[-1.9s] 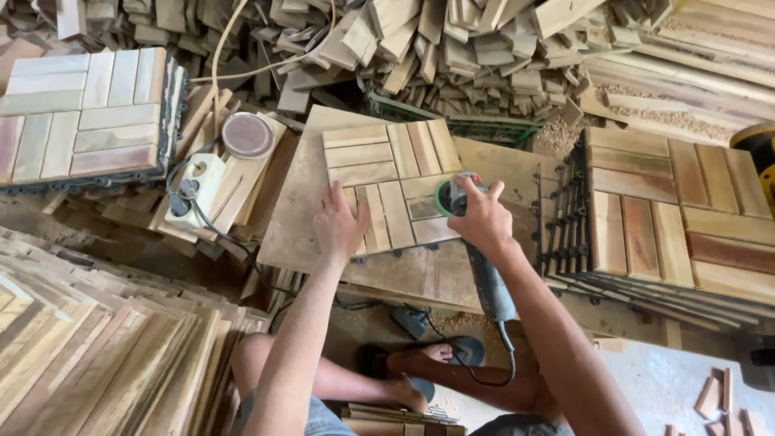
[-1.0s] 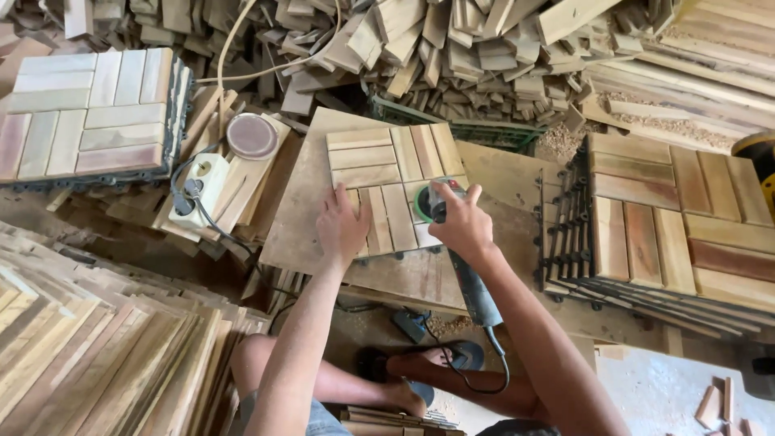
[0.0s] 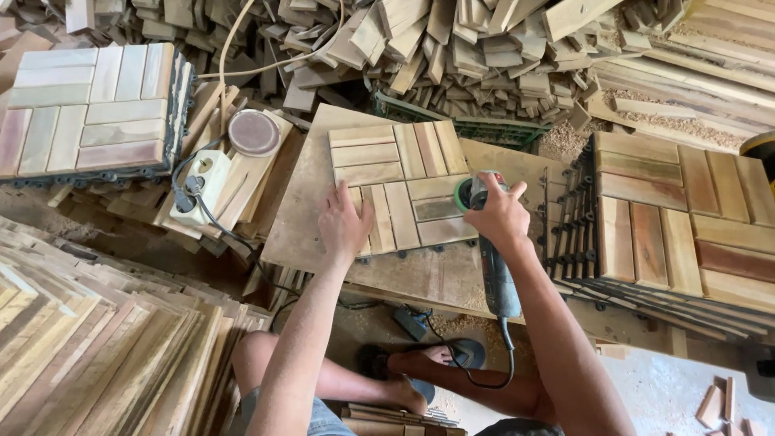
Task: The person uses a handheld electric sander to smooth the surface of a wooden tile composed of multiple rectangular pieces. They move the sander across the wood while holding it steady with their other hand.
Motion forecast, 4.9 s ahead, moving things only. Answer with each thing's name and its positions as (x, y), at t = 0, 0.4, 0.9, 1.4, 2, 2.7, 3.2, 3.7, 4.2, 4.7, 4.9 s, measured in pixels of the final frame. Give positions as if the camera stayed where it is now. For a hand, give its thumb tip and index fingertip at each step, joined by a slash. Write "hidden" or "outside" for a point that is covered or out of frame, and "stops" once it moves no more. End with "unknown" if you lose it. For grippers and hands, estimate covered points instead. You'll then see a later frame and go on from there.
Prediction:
blue-gray electric sander with green pad: (490, 252) (461, 260) (493, 257) (479, 263) (500, 256) (494, 251) (494, 251) (491, 251) (490, 251) (485, 249) (475, 251)
right hand: (473, 217)/(480, 178) (437, 227)/(438, 184) (476, 224)/(479, 185) (459, 229)/(464, 188) (485, 221)/(493, 183) (477, 217)/(484, 179) (476, 218)/(484, 180) (476, 216)/(478, 179) (473, 216)/(479, 178) (467, 215)/(474, 176) (454, 219)/(461, 178)

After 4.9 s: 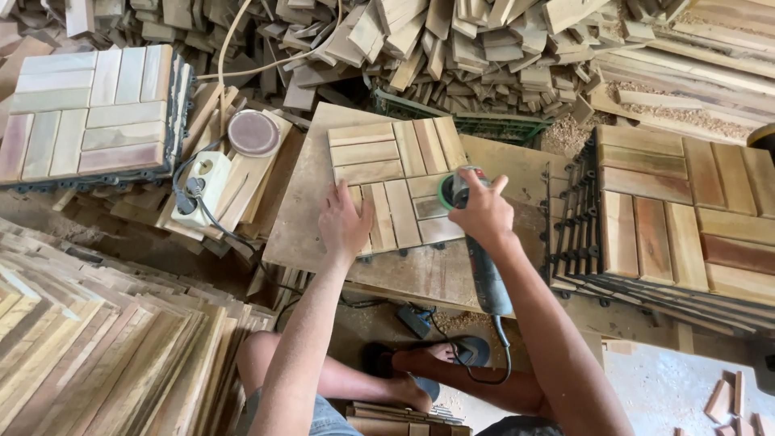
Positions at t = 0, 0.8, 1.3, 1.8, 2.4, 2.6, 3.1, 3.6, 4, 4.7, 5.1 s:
blue-gray electric sander with green pad: (477, 248) (492, 248) (480, 250) (491, 248) (504, 251) (502, 250) (500, 248) (503, 250) (507, 251) (538, 288) (521, 277)
square wooden tile of rectangular slats: (403, 179) (406, 179) (405, 179) (405, 179) (405, 179) (405, 179) (406, 178) (404, 179) (406, 178) (384, 167) (388, 177)
left hand: (369, 199)/(344, 181) (367, 200)/(345, 181) (369, 200)/(344, 181) (368, 201)/(345, 182) (368, 201)/(344, 182) (368, 201)/(344, 182) (368, 201)/(344, 182) (368, 201)/(344, 181) (367, 201)/(344, 182) (350, 194)/(328, 179) (356, 207)/(337, 193)
right hand: (456, 216)/(462, 176) (475, 214)/(481, 175) (461, 217)/(467, 176) (471, 214)/(479, 174) (484, 216)/(494, 177) (483, 215)/(492, 175) (484, 214)/(491, 174) (485, 216)/(494, 176) (487, 215)/(499, 176) (511, 252)/(535, 206) (501, 243)/(509, 198)

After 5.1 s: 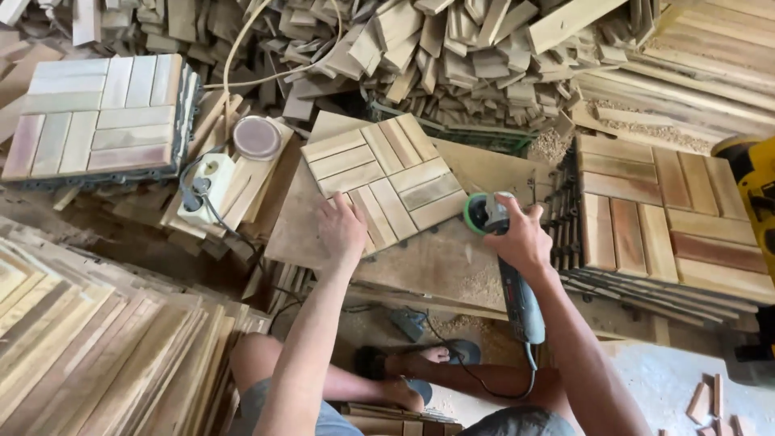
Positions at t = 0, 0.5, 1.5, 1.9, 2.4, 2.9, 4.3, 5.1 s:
blue-gray electric sander with green pad: (510, 271) (472, 275) (480, 284) (467, 279) (473, 261) (453, 265) (489, 275) (458, 266)
square wooden tile of rectangular slats: (385, 179) (407, 220) (413, 226) (416, 215) (413, 202) stops
left hand: (354, 208)/(336, 193) (369, 246)/(353, 233) (371, 248)/(359, 230) (370, 229)/(362, 215) (363, 212)/(354, 192) (364, 231)/(357, 213) (516, 312)/(493, 295) (492, 310)/(469, 293)
right hand: (491, 240)/(498, 198) (450, 250)/(446, 211) (460, 255)/(463, 216) (444, 251)/(445, 209) (449, 231)/(461, 193) (427, 236)/(433, 194) (461, 241)/(498, 202) (432, 210)/(436, 187)

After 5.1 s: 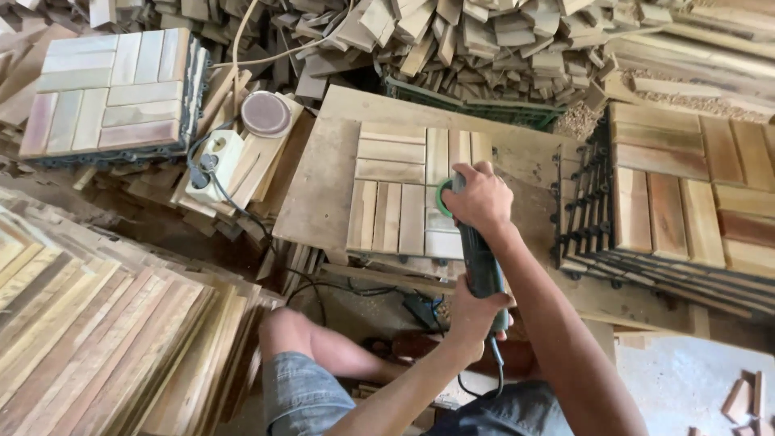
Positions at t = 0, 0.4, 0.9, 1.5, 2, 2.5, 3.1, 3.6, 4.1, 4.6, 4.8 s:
blue-gray electric sander with green pad: (476, 252) (504, 246) (459, 236) (497, 242) (472, 242) (516, 241) (464, 241) (484, 244) (508, 245) (520, 246) (502, 241)
left hand: (512, 299)/(488, 281) (531, 291)/(511, 275) (493, 278)/(473, 266) (484, 249)/(470, 241) (385, 173)/(364, 152) (379, 175)/(364, 154) stops
right hand: (448, 192)/(454, 168) (475, 184)/(495, 158) (415, 181)/(439, 147) (477, 219)/(494, 170) (450, 218)/(458, 170) (499, 221)/(513, 173) (433, 212)/(447, 173) (456, 214)/(467, 177) (481, 211)/(496, 175) (498, 211)/(517, 177) (479, 208)/(496, 172)

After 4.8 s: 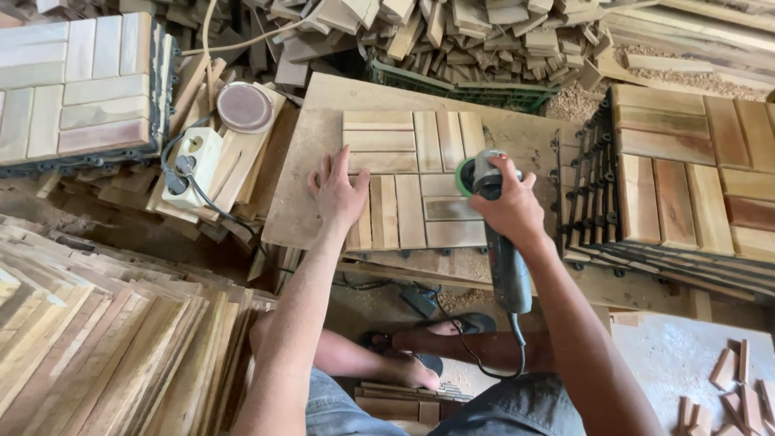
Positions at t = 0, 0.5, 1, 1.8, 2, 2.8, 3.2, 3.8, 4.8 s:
blue-gray electric sander with green pad: (499, 236) (462, 235) (467, 237) (482, 238) (486, 238) (506, 235) (459, 235) (471, 238) (465, 235)
right hand: (474, 202)/(490, 163) (435, 205)/(444, 164) (438, 207)/(446, 166) (452, 208)/(463, 166) (459, 206)/(470, 164) (482, 202)/(497, 162) (435, 203)/(445, 161) (446, 206)/(459, 164) (439, 205)/(449, 161)

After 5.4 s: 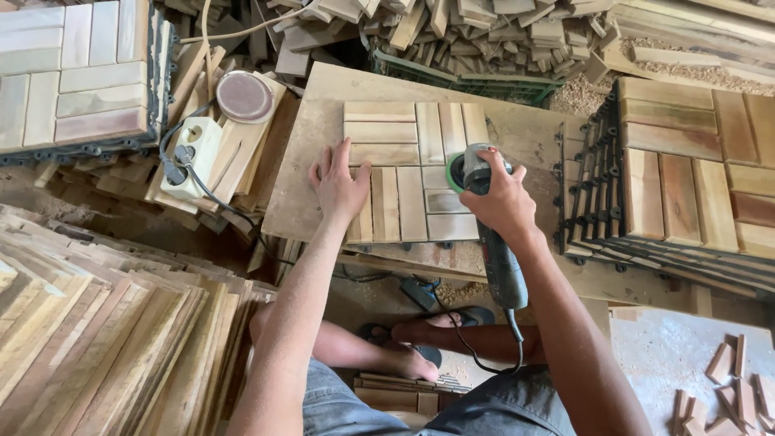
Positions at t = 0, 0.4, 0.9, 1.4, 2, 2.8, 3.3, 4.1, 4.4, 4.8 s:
blue-gray electric sander with green pad: (492, 231) (511, 228) (484, 229) (476, 229) (514, 225) (455, 232) (503, 231) (478, 237) (462, 243) (513, 239)
right hand: (466, 198)/(480, 157) (487, 195)/(506, 154) (462, 196)/(477, 156) (450, 197)/(463, 155) (494, 189)/(513, 152) (427, 201)/(436, 157) (478, 195)/(494, 156) (454, 206)/(465, 164) (430, 214)/(436, 168) (491, 204)/(505, 165)

